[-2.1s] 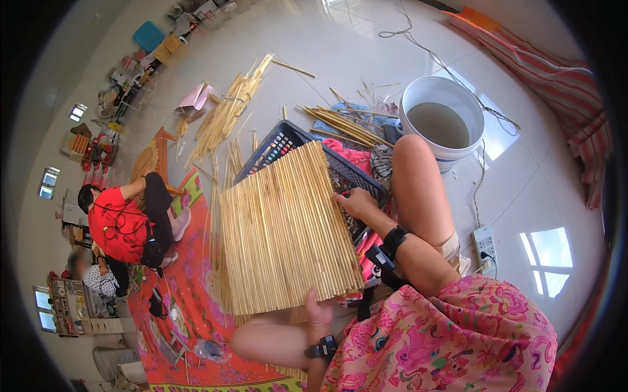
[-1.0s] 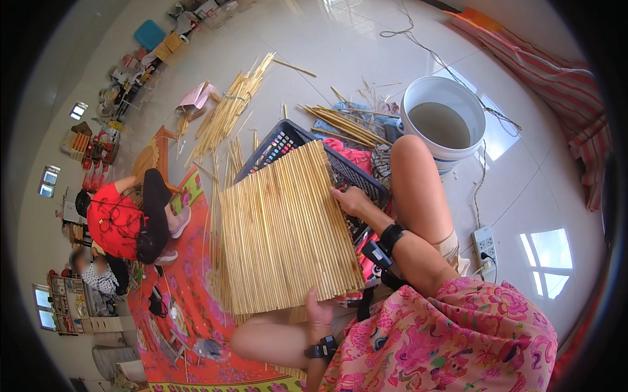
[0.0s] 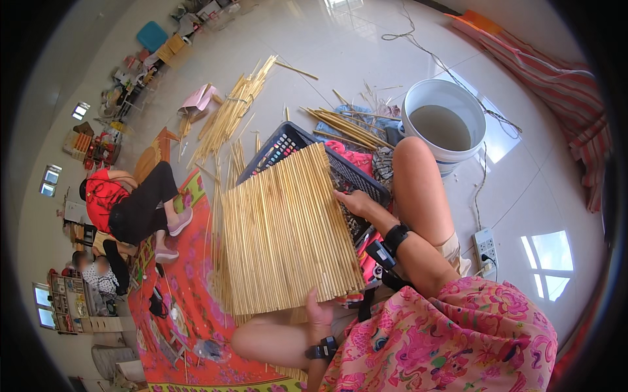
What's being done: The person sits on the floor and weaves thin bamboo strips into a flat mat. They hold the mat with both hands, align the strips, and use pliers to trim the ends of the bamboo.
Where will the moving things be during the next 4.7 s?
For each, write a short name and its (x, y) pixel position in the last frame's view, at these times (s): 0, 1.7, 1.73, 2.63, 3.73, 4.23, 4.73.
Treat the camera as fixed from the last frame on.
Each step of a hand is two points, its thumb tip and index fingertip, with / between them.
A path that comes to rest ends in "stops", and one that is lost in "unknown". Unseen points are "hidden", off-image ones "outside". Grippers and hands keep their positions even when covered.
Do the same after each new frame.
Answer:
right hand: (335, 191)/(353, 202) (337, 191)/(351, 205) (337, 191)/(352, 205) (338, 191)/(353, 204) (329, 198)/(343, 208) (324, 190)/(339, 202) (329, 194)/(344, 205)

